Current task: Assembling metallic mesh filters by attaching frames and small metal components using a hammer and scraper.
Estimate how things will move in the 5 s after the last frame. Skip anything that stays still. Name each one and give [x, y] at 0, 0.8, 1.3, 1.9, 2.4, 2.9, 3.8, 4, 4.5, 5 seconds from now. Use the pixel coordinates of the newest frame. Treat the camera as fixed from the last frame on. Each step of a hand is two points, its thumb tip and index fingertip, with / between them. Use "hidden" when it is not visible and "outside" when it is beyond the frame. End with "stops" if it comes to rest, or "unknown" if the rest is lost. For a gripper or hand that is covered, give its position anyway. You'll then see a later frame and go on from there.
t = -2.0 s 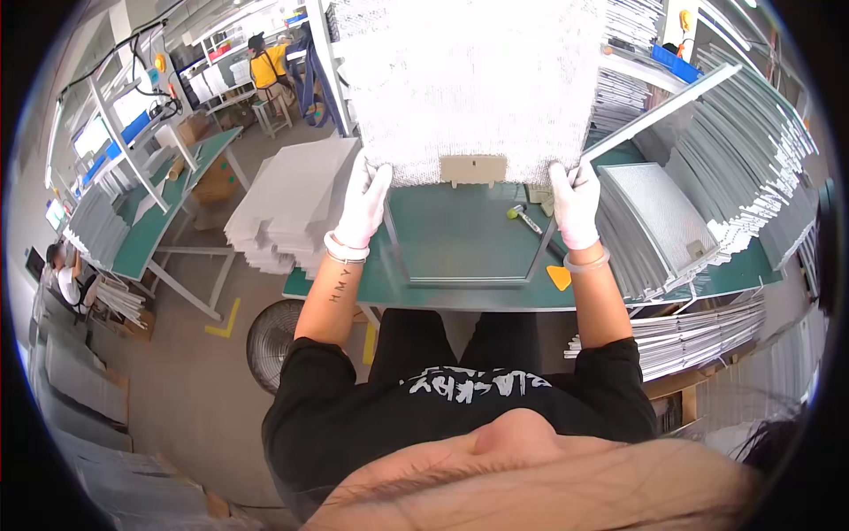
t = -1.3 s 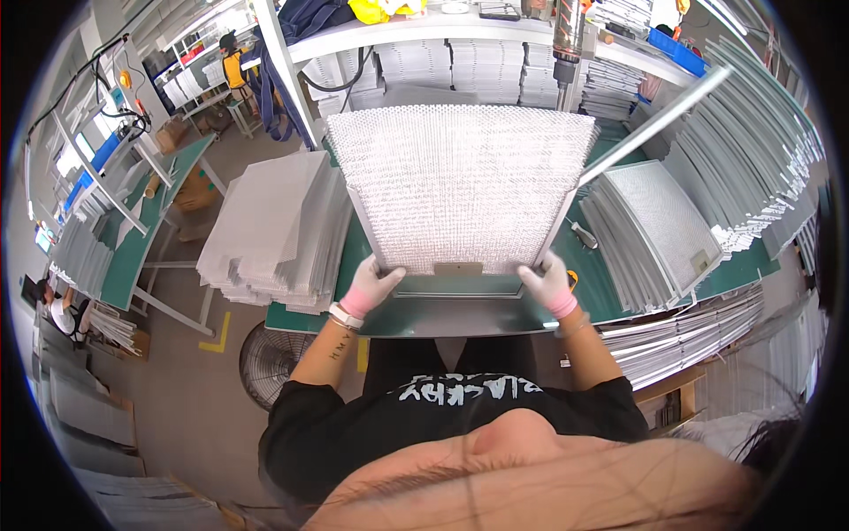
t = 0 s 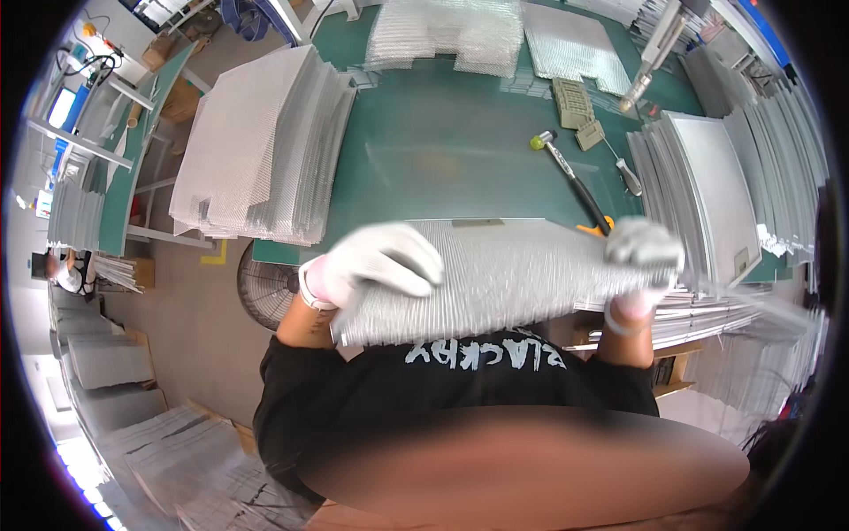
framed metal mesh filter: [497, 276] [490, 176] [477, 146] [490, 148] [484, 154] [483, 158] [466, 157] [478, 167] [476, 183] [458, 194]
left hand: [391, 306]/[425, 286] [427, 215]/[413, 201] [371, 114]/[358, 120] [353, 128]/[341, 106] [342, 109]/[348, 92] [343, 97]/[357, 96] [329, 97]/[342, 88] [359, 117]/[359, 101] [372, 141]/[359, 124] [373, 145]/[371, 124]
right hand: [657, 277]/[628, 266] [648, 152]/[627, 157] [632, 104]/[617, 106] [628, 129]/[625, 124] [624, 125]/[624, 141] [620, 126]/[614, 133] [593, 123]/[593, 114] [608, 130]/[648, 101] [624, 178]/[610, 127] [551, 164]/[502, 128]

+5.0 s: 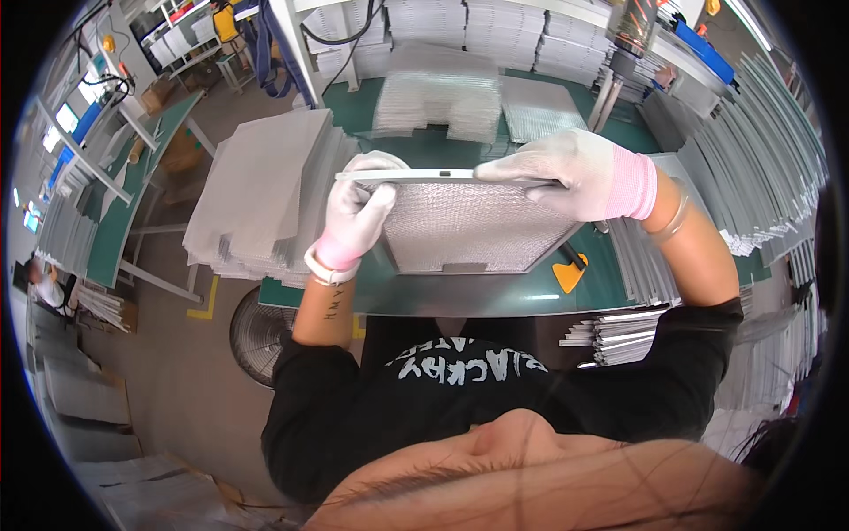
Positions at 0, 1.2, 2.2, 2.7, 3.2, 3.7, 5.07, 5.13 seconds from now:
framed metal mesh filter: [464, 223] [469, 209] [468, 174] [447, 185] [441, 180] [435, 177] [670, 209] [674, 208]
hammer with yellow-green tip: [572, 254] [572, 254] [572, 254] [630, 231] [705, 184] [561, 247] [553, 247] [553, 247]
left hand: [397, 189]/[395, 173] [391, 152]/[370, 128] [445, 132]/[472, 113] [565, 219]/[576, 164] [569, 203]/[572, 144] [526, 230]/[509, 211] [240, 217]/[234, 199] [211, 197]/[208, 182]
right hand: [530, 194]/[496, 170] [503, 168]/[449, 139] [578, 233]/[580, 213] [642, 276]/[644, 237] [686, 257]/[695, 221] [576, 279]/[573, 255] [712, 267]/[723, 265] [713, 268]/[731, 263]

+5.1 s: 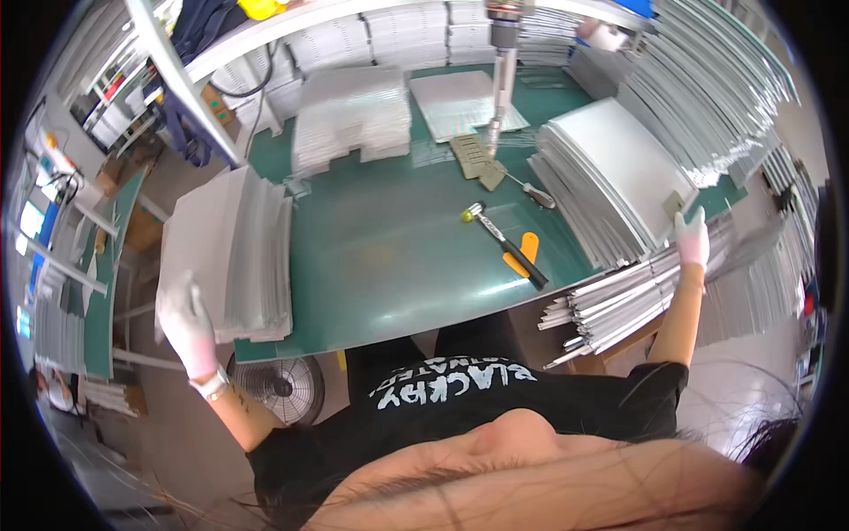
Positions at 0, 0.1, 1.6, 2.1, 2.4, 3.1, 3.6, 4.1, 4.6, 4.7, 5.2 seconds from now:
notched metal mesh sheet: [210, 246] [205, 252] [382, 264] [382, 264] [383, 263] [383, 264] [393, 247] [393, 247] [393, 247] hidden hidden
notched metal mesh sheet: hidden hidden [343, 198] [389, 269] [388, 265] [384, 265] [393, 247] [393, 247] [393, 247] hidden hidden
notched metal mesh sheet: [462, 104] [462, 104] [462, 104] [462, 104] [462, 104] [462, 104] [464, 101] [484, 81] [368, 239] [379, 243] [387, 242]
left hand: [194, 291]/[186, 276] [164, 281]/[158, 268] [295, 269]/[284, 249] [352, 321]/[327, 304] [355, 319]/[328, 304] [353, 320]/[331, 291] [367, 313]/[344, 283] [361, 298]/[345, 275] [339, 300]/[322, 275] [354, 304]/[323, 278] [372, 282]/[341, 258]
right hand: [678, 210]/[691, 204] [679, 211]/[698, 200] [457, 250]/[459, 214] [458, 293]/[464, 247] [457, 287]/[462, 246] [456, 274]/[451, 255] [454, 129]/[473, 116] [489, 97]/[511, 83] [453, 264]/[463, 211] [459, 271]/[465, 221] [445, 248]/[454, 211]

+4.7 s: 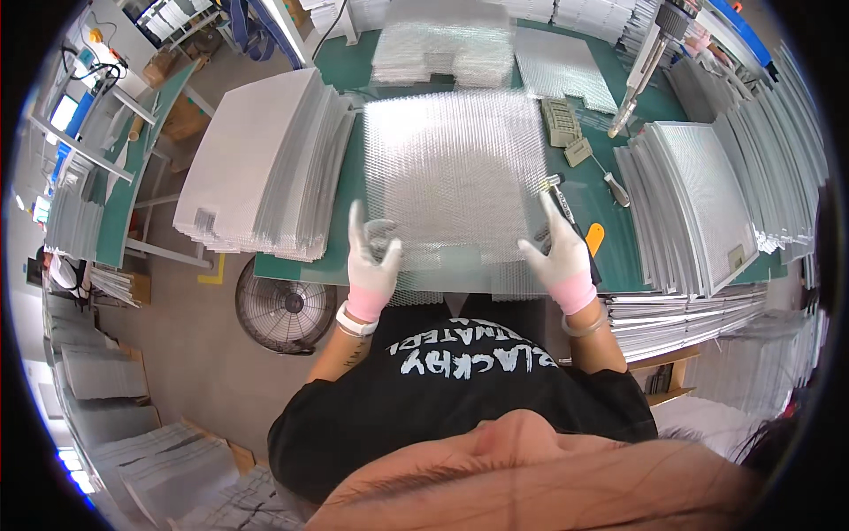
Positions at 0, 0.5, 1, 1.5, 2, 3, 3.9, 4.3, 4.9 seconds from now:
notched metal mesh sheet: [455, 189] [454, 186] [453, 190] [455, 212] [452, 217] [444, 232] [451, 229] [468, 244] [477, 223]
olive-grey latch plate: [577, 151] [577, 151] [577, 151] [586, 147] [465, 314] [463, 306] [462, 305] [505, 314] [491, 291]
left hand: [401, 244]/[373, 207] [422, 223]/[394, 189] [420, 223]/[395, 188] [419, 250]/[416, 217] [432, 289]/[444, 292] [454, 311]/[457, 321] [466, 296]/[475, 269] [502, 297]/[513, 265] [485, 273]/[504, 247]
right hand: [524, 242]/[548, 191] [510, 210]/[529, 173] [503, 212]/[519, 188] [587, 153]/[592, 149] [474, 322]/[470, 313] [478, 304]/[474, 306] [468, 304]/[456, 310] [518, 298]/[511, 296] [508, 311]/[510, 303]

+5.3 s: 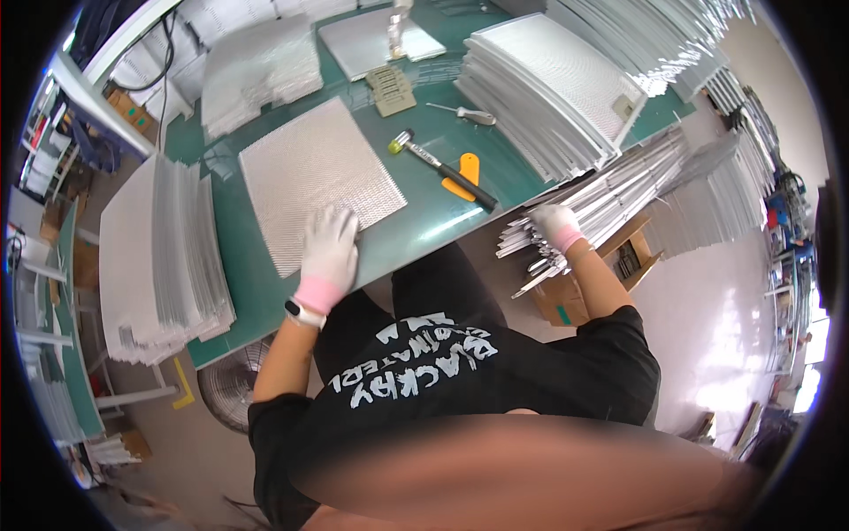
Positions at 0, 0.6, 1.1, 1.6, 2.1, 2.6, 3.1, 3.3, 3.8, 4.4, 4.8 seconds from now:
notched metal mesh sheet: [318, 179] [313, 181] [313, 181] [313, 181] [313, 181] [315, 202] [293, 167] [293, 163] [294, 172] [303, 184] [288, 166]
olive-grey latch plate: [366, 253] [331, 230] [331, 230] [331, 230] [331, 230] [324, 262] [308, 216] [308, 211] [312, 221] [328, 225] [331, 232]
aluminium frame strip: [584, 212] [487, 236] [472, 250] [441, 300] [457, 225] [397, 243] [410, 232] [415, 236] [421, 242] [439, 244] [441, 251]
left hand: [355, 246]/[353, 217] [401, 266]/[415, 254] [308, 327]/[318, 310] [207, 333]/[262, 341] [277, 296]/[309, 307] [372, 273]/[393, 262] [352, 191]/[360, 186] [352, 184]/[360, 178] [360, 189]/[368, 182] [260, 266]/[256, 253] [263, 298]/[221, 266]
right hand: [539, 222]/[536, 221] [459, 269]/[453, 269] [578, 177]/[570, 170] [617, 172]/[605, 165] [452, 51]/[444, 63] [373, 228]/[374, 227] [404, 228]/[397, 198] [406, 234]/[400, 202] [397, 218]/[388, 188] [375, 188]/[373, 183] [392, 187]/[386, 184]

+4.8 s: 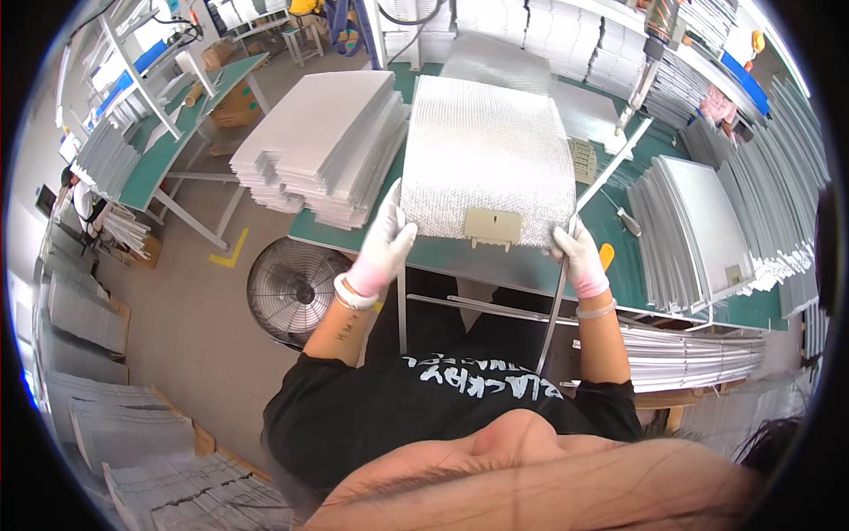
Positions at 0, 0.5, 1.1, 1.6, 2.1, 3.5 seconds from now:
notched metal mesh sheet: [488, 162] [499, 49] [501, 93] [503, 136] [492, 180] [486, 318]
olive-grey latch plate: [492, 226] [490, 162] [488, 190] [489, 221] [482, 242] [480, 242]
aluminium frame strip: [560, 292] [571, 252] [575, 206] [565, 228] [567, 226] [572, 269]
left hand: [415, 226]/[401, 181] [389, 148]/[382, 166] [427, 177]/[424, 162] [416, 148]/[417, 127] [419, 192]/[418, 177] [409, 252]/[424, 248]
right hand: [556, 227]/[553, 222] [588, 162]/[589, 171] [558, 196]/[561, 180] [589, 169]/[589, 153] [566, 200]/[568, 184] [619, 320]/[597, 304]

